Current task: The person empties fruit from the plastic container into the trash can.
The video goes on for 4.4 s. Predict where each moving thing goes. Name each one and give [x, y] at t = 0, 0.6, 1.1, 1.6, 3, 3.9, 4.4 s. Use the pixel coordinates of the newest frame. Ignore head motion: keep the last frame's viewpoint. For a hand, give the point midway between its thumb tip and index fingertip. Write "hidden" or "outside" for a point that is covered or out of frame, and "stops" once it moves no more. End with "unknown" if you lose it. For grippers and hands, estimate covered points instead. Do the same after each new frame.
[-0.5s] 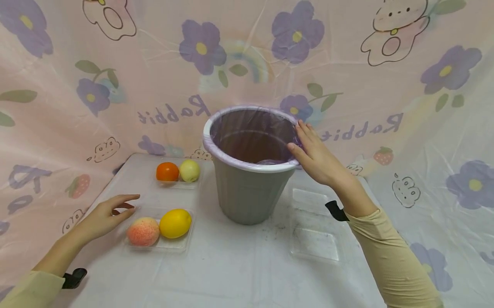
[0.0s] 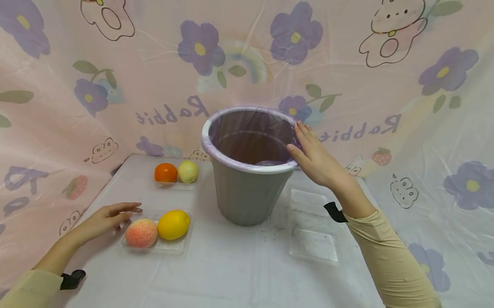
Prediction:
clear plastic tray: [157, 234] [157, 234] [156, 234] [154, 233] [171, 209] [145, 153] [159, 116]
pink peach: [141, 234] [141, 234] [141, 235] [139, 235] [153, 214] [125, 158] [136, 119]
yellow lemon: [174, 225] [174, 225] [173, 225] [172, 224] [189, 200] [167, 138] [180, 104]
left hand: [135, 211] [139, 209] [138, 208] [136, 208] [150, 183] [115, 125] [125, 86]

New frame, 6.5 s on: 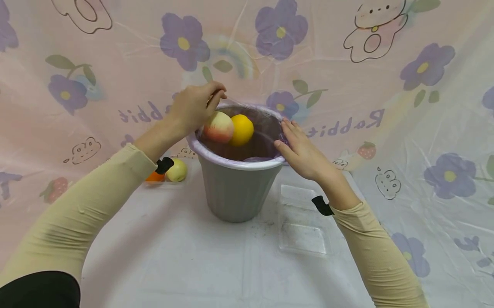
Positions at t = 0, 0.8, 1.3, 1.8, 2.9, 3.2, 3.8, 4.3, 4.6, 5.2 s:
clear plastic tray: [230, 122] [227, 112] [223, 99] [203, 80] [142, 150] [137, 172] [150, 214] [149, 224] stops
left hand: [225, 92] [220, 81] [200, 63] [162, 50] [102, 128] [111, 153] [136, 189] [136, 195] stops

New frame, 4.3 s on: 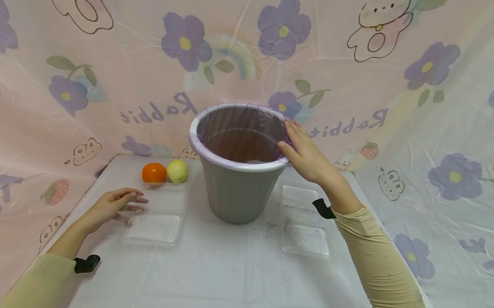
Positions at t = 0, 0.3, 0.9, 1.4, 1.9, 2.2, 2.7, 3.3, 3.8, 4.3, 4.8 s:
clear plastic tray: [164, 181] [164, 181] [164, 181] [164, 181] [164, 181] [164, 181] [164, 181] [164, 181] [163, 179] [166, 176] [167, 163]
orange fruit: [154, 174] [154, 174] [154, 174] [154, 174] [154, 174] [154, 174] [154, 174] [154, 174] [154, 174] [156, 171] [158, 163]
pale yellow-green pear: [177, 171] [177, 171] [177, 171] [177, 171] [177, 171] [177, 171] [177, 171] [177, 171] [178, 171] [180, 172] [184, 162]
left hand: [137, 196] [136, 199] [134, 198] [122, 181] [138, 155] [146, 152] [152, 158] [154, 160] [153, 157] [154, 153] [152, 145]

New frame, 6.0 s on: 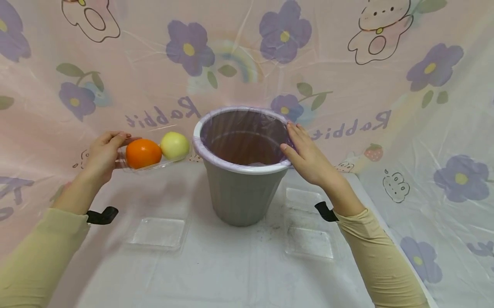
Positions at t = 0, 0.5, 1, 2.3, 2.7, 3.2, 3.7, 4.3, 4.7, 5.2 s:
clear plastic tray: [156, 150] [145, 131] [143, 111] [221, 101] [237, 112] [241, 121] [243, 128] [241, 129] [242, 129] [241, 120]
orange fruit: [144, 154] [132, 135] [129, 116] [206, 108] [222, 117] [228, 126] [231, 130] [244, 159] hidden hidden
pale yellow-green pear: [174, 146] [165, 125] [166, 106] [240, 105] [254, 116] [258, 124] [261, 130] [258, 134] [257, 133] hidden
left hand: [127, 134] [110, 112] [106, 87] [189, 70] [211, 79] [223, 87] [229, 95] [230, 103] [229, 102] [222, 94]

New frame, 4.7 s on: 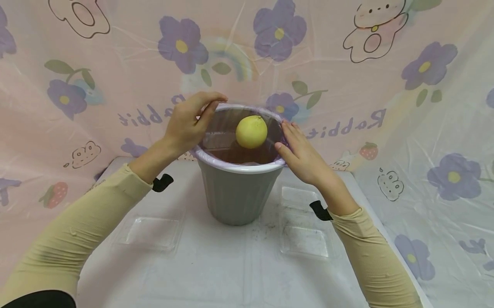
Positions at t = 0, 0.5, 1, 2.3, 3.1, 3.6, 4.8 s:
clear plastic tray: [235, 127] [234, 118] [229, 109] [156, 108] [157, 154] [162, 174] [164, 183]
left hand: [223, 101] [215, 92] [199, 79] [111, 94] [132, 140] [147, 153] [158, 162]

